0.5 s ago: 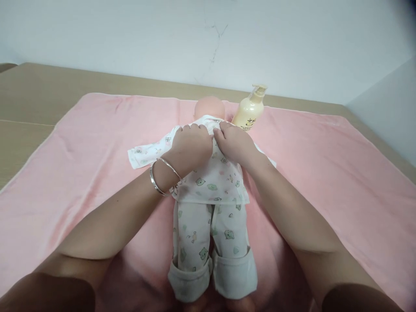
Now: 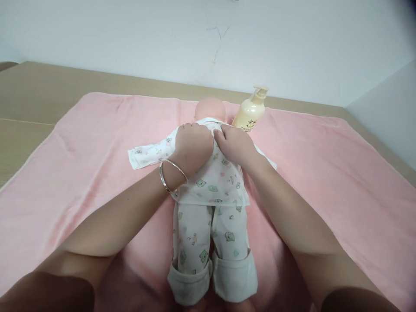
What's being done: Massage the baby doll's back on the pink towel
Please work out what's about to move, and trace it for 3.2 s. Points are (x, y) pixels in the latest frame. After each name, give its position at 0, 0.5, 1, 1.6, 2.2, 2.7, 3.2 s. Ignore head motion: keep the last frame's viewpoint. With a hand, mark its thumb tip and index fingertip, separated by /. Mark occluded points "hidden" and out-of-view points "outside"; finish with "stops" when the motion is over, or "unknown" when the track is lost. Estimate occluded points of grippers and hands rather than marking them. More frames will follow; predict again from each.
left hand: (205, 137)/(204, 144) (205, 126)/(202, 137) stops
right hand: (217, 130)/(218, 140) (215, 135)/(214, 139) (214, 134)/(213, 130) stops

